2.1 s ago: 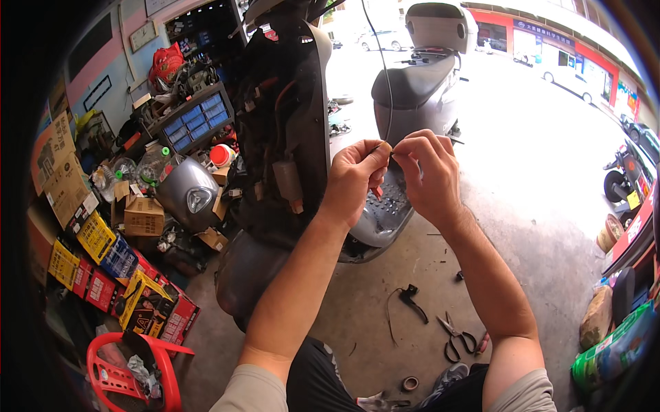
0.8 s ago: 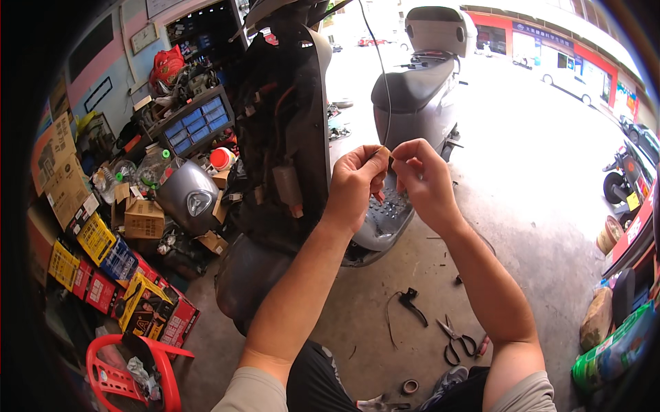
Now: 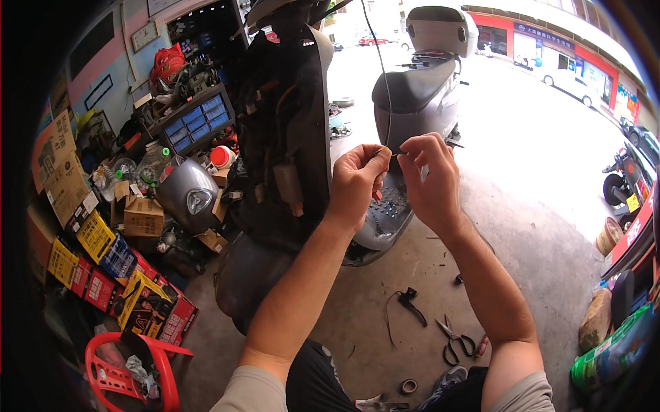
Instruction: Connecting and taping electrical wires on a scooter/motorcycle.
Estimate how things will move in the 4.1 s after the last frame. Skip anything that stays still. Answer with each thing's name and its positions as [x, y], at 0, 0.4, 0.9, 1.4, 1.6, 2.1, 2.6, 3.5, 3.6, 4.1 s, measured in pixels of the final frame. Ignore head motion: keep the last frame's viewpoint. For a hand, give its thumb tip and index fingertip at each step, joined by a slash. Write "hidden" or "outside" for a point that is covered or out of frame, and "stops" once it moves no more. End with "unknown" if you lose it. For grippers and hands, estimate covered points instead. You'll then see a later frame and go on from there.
roll of black electrical tape: [408, 386] [408, 386] [408, 386] [408, 386] [408, 386] [408, 386] [411, 386] [413, 239] [410, 179] [400, 173]
left hand: [389, 150]/[390, 155] [389, 154]/[392, 153] [382, 161]/[381, 150] [383, 168]/[382, 158] [384, 167]/[381, 160] [366, 155]/[368, 160] [381, 149]/[382, 154] [376, 161]/[377, 157] [376, 166]/[378, 150] [392, 162]/[391, 158]
right hand: [403, 157]/[406, 154] [397, 158]/[396, 159] [396, 148]/[393, 162] [382, 160]/[380, 168] [386, 158]/[382, 167] [400, 279]/[398, 279] [419, 397]/[415, 389] [422, 236]/[418, 239] [427, 172]/[420, 171] [415, 188]/[413, 179]

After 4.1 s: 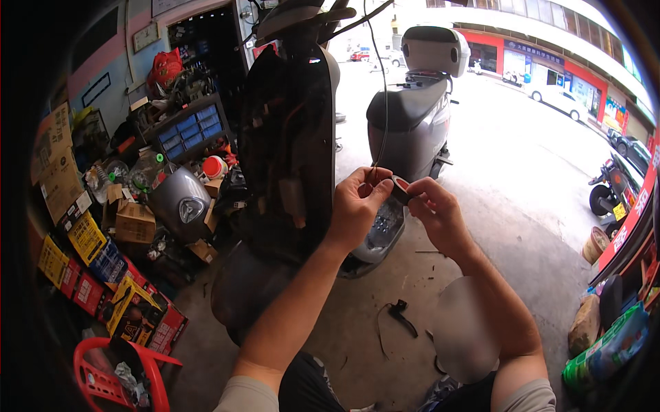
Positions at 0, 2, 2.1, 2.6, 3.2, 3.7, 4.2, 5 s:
thin black cable with red connector: [387, 124] [376, 133] [377, 133] [384, 133] [388, 132] [385, 132] [383, 133] [380, 132]
left hand: [391, 179]/[390, 176] [375, 187]/[374, 184] [376, 186]/[373, 182] [380, 186]/[376, 180] [378, 175]/[374, 178] [382, 174]/[375, 180] [379, 173]/[373, 177] [377, 171]/[373, 178]
right hand: [411, 203]/[409, 195] [378, 182]/[382, 188] [379, 183]/[383, 186] [383, 183]/[384, 180] [392, 180]/[389, 182] [394, 183]/[390, 184] [393, 184]/[392, 184] [395, 191]/[395, 177]

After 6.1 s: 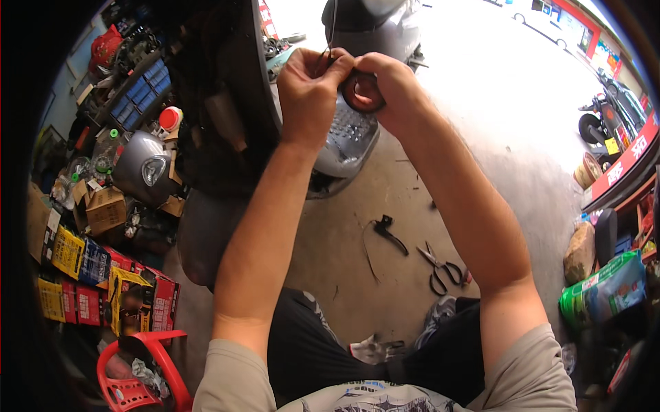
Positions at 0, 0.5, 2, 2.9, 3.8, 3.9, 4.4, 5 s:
thin black cable with red connector: [333, 29] [338, 50] [340, 20] [343, 15] [339, 15] [340, 15] [334, 20] [335, 20]
roll of black electrical tape: [364, 92] hidden [415, 333] stops
left hand: [350, 57]/[333, 64] [338, 65]/[340, 66] [323, 68]/[331, 69] [332, 67]/[336, 66] [343, 62]/[338, 69] [341, 62]/[336, 73] [330, 63]/[336, 73] [340, 74]/[341, 72]
right hand: [355, 61]/[359, 67] [395, 281]/[395, 275] [344, 68]/[342, 75] [354, 64]/[349, 66] [351, 61]/[353, 63] [351, 61]/[353, 63] [343, 67]/[348, 66] [355, 72]/[361, 66]

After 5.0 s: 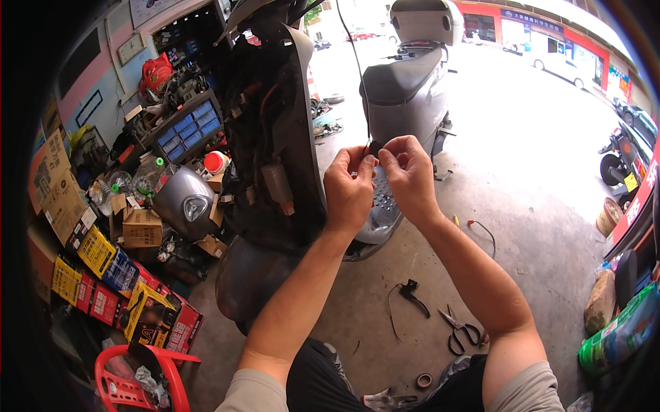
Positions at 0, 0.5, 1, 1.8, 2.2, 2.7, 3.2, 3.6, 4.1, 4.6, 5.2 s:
left hand: [371, 155]/[372, 152] [373, 157]/[363, 149] [371, 158]/[368, 153] [371, 153]/[371, 150] [373, 154]/[375, 148] [378, 143]/[378, 146] [377, 143]/[377, 148] [367, 143]/[365, 151] [360, 143]/[358, 150] [365, 154]/[363, 148] [374, 157]/[368, 147]
right hand: [383, 153]/[389, 147] [376, 147]/[374, 151] [370, 155]/[374, 150] [375, 154]/[375, 151] [383, 144]/[381, 146] [383, 147]/[382, 149] [379, 149]/[379, 153] [375, 156]/[372, 154] [373, 165]/[373, 151] [370, 150]/[370, 151] [376, 144]/[372, 153]

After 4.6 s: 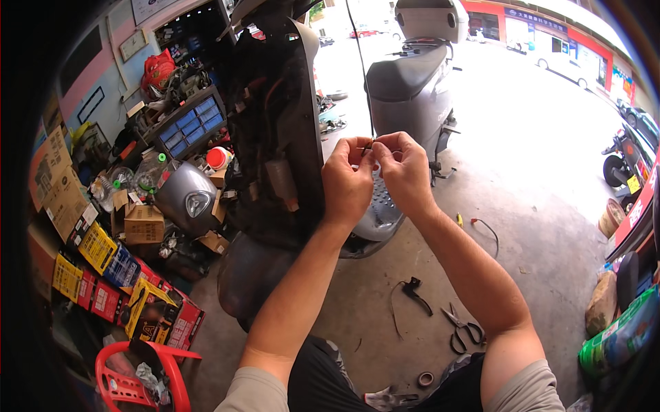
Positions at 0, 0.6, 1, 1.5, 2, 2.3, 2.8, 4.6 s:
thin black cable with red connector: [369, 105] [376, 103] [377, 102] [381, 102] [381, 103] [379, 102] [386, 103] hidden
left hand: [372, 150]/[370, 144] [381, 153]/[375, 143] [385, 153]/[371, 142] [383, 155]/[376, 146] [372, 157]/[380, 156] [370, 155]/[378, 159] [377, 161]/[387, 165] [362, 151]/[366, 156]
right hand: [377, 146]/[377, 147] [384, 140]/[380, 149] [378, 141]/[372, 151] [382, 143]/[389, 154] [383, 139]/[379, 148] [382, 144]/[378, 154] [384, 146]/[380, 151] [427, 392]/[427, 386]

